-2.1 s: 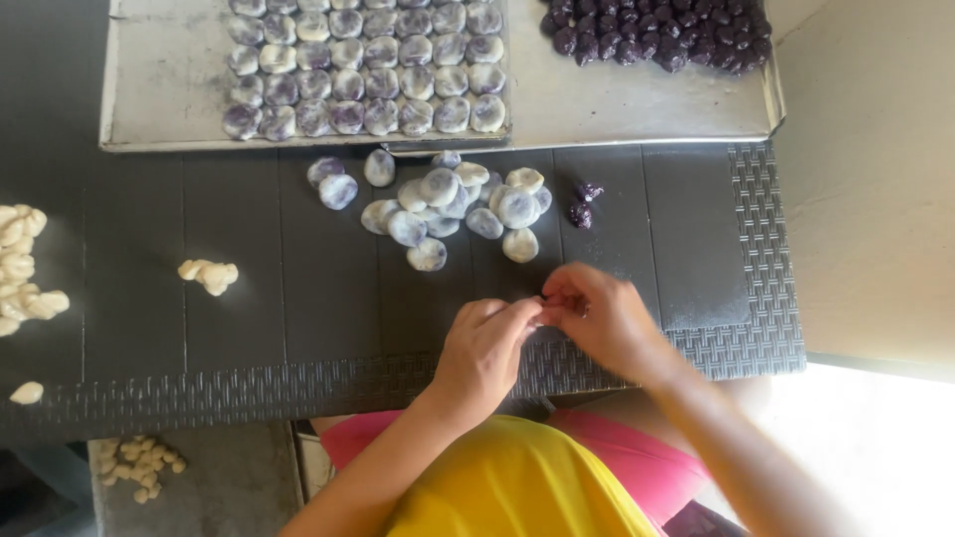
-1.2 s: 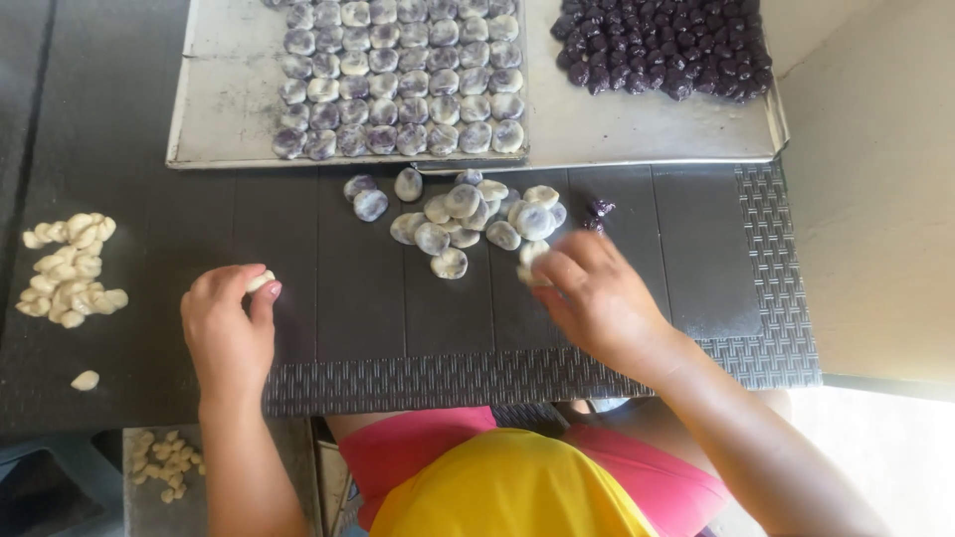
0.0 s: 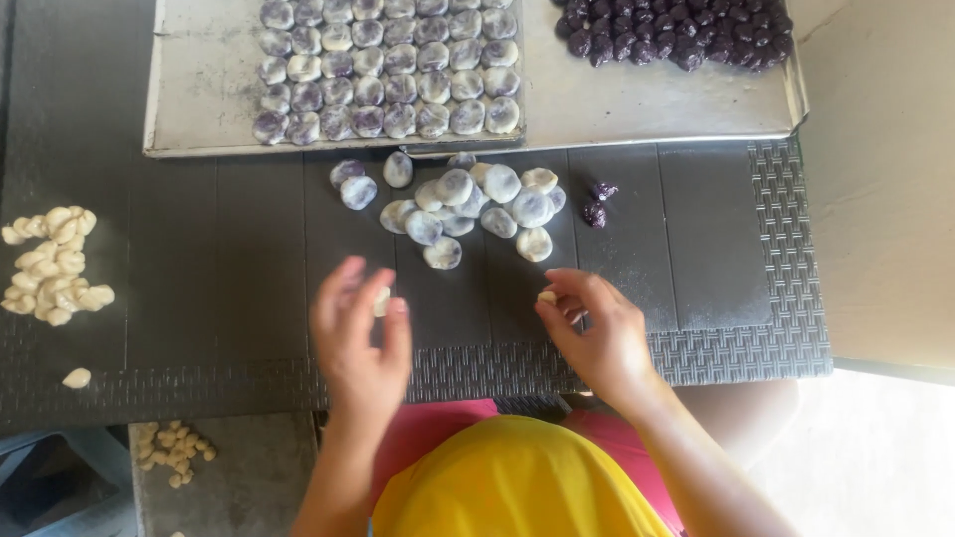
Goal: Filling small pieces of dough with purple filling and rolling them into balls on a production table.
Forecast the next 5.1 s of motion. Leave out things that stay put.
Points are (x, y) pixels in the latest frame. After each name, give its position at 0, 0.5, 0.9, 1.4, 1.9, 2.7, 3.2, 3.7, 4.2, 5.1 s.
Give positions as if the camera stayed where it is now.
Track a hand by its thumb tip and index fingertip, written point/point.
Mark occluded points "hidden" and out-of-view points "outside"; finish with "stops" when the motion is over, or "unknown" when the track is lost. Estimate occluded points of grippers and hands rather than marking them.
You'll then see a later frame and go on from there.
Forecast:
clump of pale dough: (380, 301) (380, 301) (380, 301) (380, 301) (380, 301) (380, 301) (380, 301) (391, 312) (473, 329) (376, 315)
small dough piece: (548, 297) (537, 316) (532, 310) (536, 318) (541, 317) (549, 316) (544, 319) (540, 320) (463, 194) (463, 194)
purple filling lump: (603, 191) (603, 191) (639, 186) (541, 314) (539, 322) hidden hidden hidden hidden hidden
left hand: (393, 301)/(386, 273) (539, 361)/(534, 301) (539, 359)/(539, 322) (525, 323)/(529, 314) (535, 335)/(538, 302) (551, 313)/(542, 305) (507, 308)/(519, 301) (387, 320)/(389, 288) (486, 335)/(472, 314) (533, 356)/(533, 323)
right hand: (545, 304)/(553, 274) (541, 336)/(536, 300) (637, 192)/(637, 164) (547, 314)/(539, 292) (547, 324)/(546, 306) (564, 321)/(547, 293) (540, 322)/(548, 280) (538, 316)/(529, 313) (521, 327)/(511, 306) (591, 218)/(584, 201)

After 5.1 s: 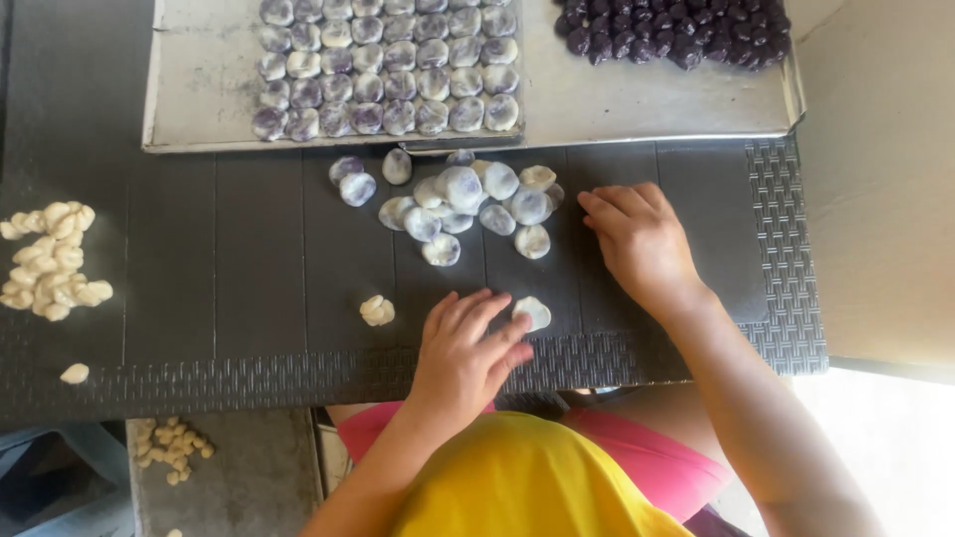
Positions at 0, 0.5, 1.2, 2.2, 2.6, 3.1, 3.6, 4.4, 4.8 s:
clump of pale dough: (376, 310) (376, 310) (376, 310) (376, 310) (383, 314) (393, 319) (477, 314) (410, 293) (410, 293)
small dough piece: (531, 313) (534, 314) (541, 313) (532, 312) (534, 308) (579, 233) (575, 188) stops
small dough piece: hidden hidden hidden hidden hidden hidden (498, 316) (529, 324) (552, 291)
purple filling lump: (585, 210) (540, 310) hidden hidden hidden hidden hidden hidden hidden
left hand: (531, 351)/(532, 319) (519, 322)/(524, 313) (541, 339)/(533, 321) (520, 323)/(527, 289) (434, 308)/(444, 287) (394, 327)/(395, 296) (485, 327)/(483, 297) (513, 364)/(506, 299) (490, 321)/(495, 310)
right hand: (590, 214)/(583, 197) (539, 316)/(538, 290) (549, 323)/(543, 308) (529, 309)/(542, 277) (529, 310)/(546, 278) (576, 241)/(587, 239) (496, 334)/(492, 300) (552, 340)/(542, 310) (579, 278)/(583, 266)

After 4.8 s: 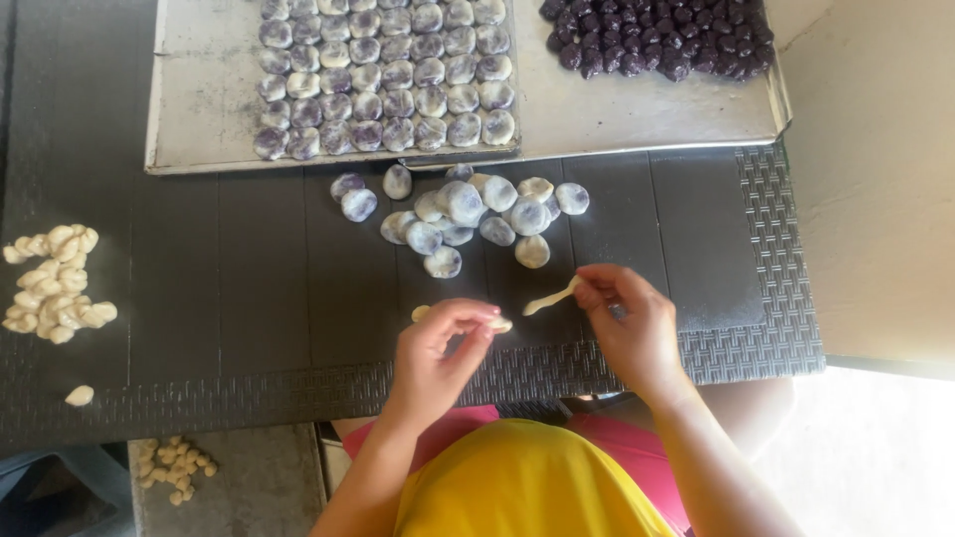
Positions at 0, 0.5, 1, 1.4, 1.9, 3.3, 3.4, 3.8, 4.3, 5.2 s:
small dough piece: (552, 298) (549, 306) (545, 313) (542, 320) (540, 321) (531, 319) (535, 326) (562, 346) (534, 328) (538, 330)
small dough piece: (498, 324) (455, 304) stops
left hand: (493, 330)/(498, 319) (498, 336)/(527, 333) (550, 368)/(538, 308) (550, 373)/(540, 319) (546, 369)/(540, 322) (528, 329)/(530, 314) (531, 330)/(541, 311) (561, 366)/(560, 346) (528, 348)/(540, 333) (518, 327)/(531, 307)
right hand: (578, 285)/(581, 274) (574, 285)/(574, 271) (540, 353)/(537, 319) (628, 272)/(602, 274) (764, 85)/(767, 37) (529, 328)/(534, 320) (540, 338)/(551, 317) (566, 351)/(565, 339) (557, 328)/(543, 310) (530, 328)/(542, 304)

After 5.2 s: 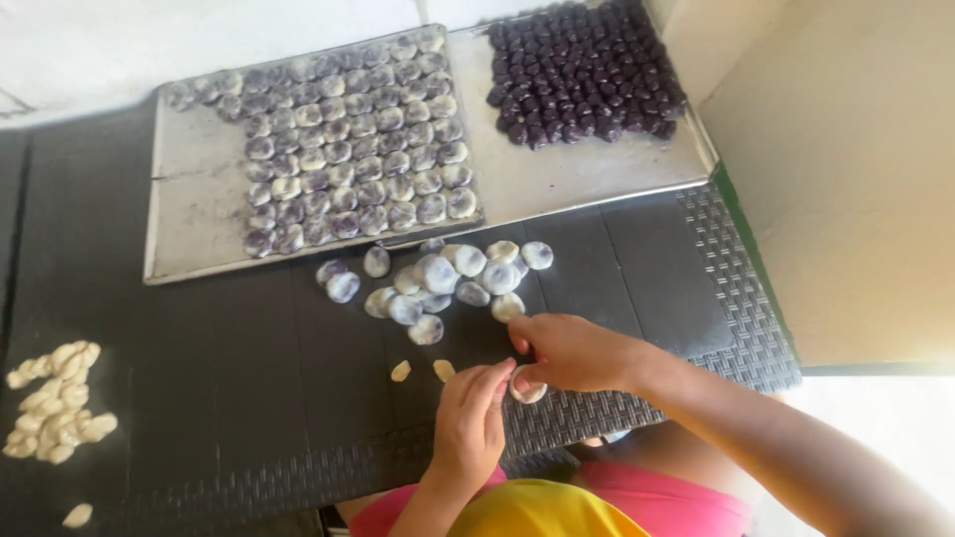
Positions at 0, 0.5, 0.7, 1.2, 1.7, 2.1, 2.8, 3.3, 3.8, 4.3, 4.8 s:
small dough piece: (527, 385) (595, 252) (567, 254) stops
small dough piece: (443, 370) (452, 366) (491, 370) (523, 379) (526, 375) (528, 374) (518, 375) (532, 390) (520, 379) (526, 384) (531, 395)
purple filling lump: hidden hidden hidden hidden (668, 130) (687, 156) (602, 283) (529, 393) hidden hidden hidden
left hand: (503, 386)/(512, 365) (451, 375)/(449, 366) (490, 380)/(484, 365) (531, 426)/(521, 367) (534, 422)/(527, 371) (538, 428)/(535, 385) (519, 396)/(512, 371) (521, 408)/(512, 372) (521, 395)/(527, 386) (492, 392)/(491, 384) (407, 380)/(411, 359)
right hand: (517, 384)/(525, 359) (599, 257)/(602, 268) (552, 312)/(552, 307) (534, 423)/(528, 373) (657, 148)/(684, 114) (675, 161)/(667, 147) (530, 381)/(519, 353) (538, 393)/(530, 377) (537, 379)/(528, 365) (518, 389)/(526, 347) (529, 397)/(530, 390)

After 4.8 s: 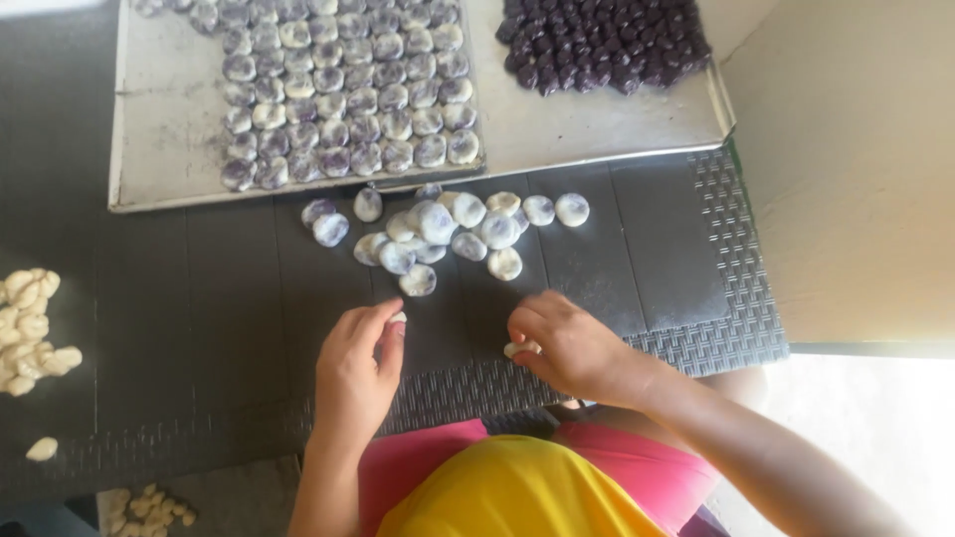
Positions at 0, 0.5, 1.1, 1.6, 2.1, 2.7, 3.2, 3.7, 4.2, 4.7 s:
clump of pale dough: (397, 316) (501, 330) (509, 334) (507, 332) (506, 332) (515, 337) (528, 324) (518, 332) (519, 334) (523, 342)
small dough piece: (521, 349) (601, 208) stops
left hand: (395, 325)/(401, 305) (499, 338)/(494, 307) (521, 388)/(511, 324) (515, 381)/(510, 329) (496, 328)/(498, 324) (503, 348)/(503, 332) (527, 336)/(522, 307) (513, 332)/(518, 318) (470, 323)/(484, 315) (486, 319)/(492, 309)
right hand: (519, 350)/(521, 343) (507, 335)/(505, 323) (681, 156)/(657, 141) (690, 68)/(710, 41) (509, 336)/(507, 323) (506, 364)/(506, 315) (540, 310)/(520, 312) (528, 326)/(520, 320) (507, 336)/(507, 291) (523, 345)/(512, 321)

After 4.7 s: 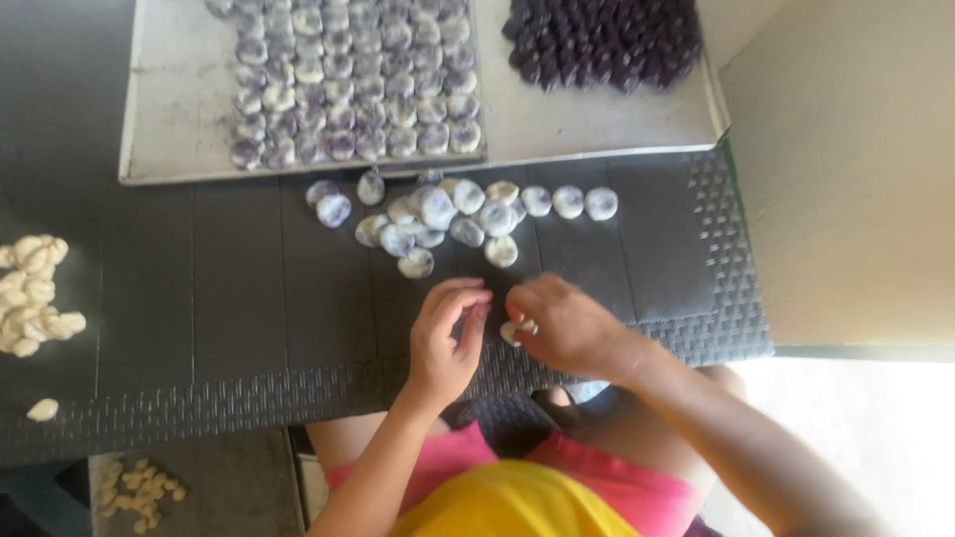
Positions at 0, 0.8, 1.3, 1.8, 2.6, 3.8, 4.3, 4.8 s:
metal tray of filled dough rounds: (304, 82) (304, 82) (315, 56) (287, 53) (197, 186) (198, 175) (259, 254) (246, 233)
clump of pale dough: (516, 331) (560, 195) stops
handful of filled dough rounds: (328, 204) (328, 204) (328, 204) (328, 204) (373, 165) (356, 259) (556, 346) (508, 308)
left hand: (481, 303)/(487, 294) (473, 301)/(482, 304) (122, 115)/(106, 132) (79, 88)/(97, 94) (174, 329)/(218, 328) (228, 314)/(259, 295) (343, 417)/(359, 433) (334, 390)/(355, 394)
right hand: (516, 331)/(507, 307) (628, 294)/(645, 269) (668, 303)/(681, 291) (426, 311)/(417, 309) (367, 153)/(366, 142) (300, 290)/(306, 235) (537, 366)/(535, 326) (505, 301)/(489, 276)

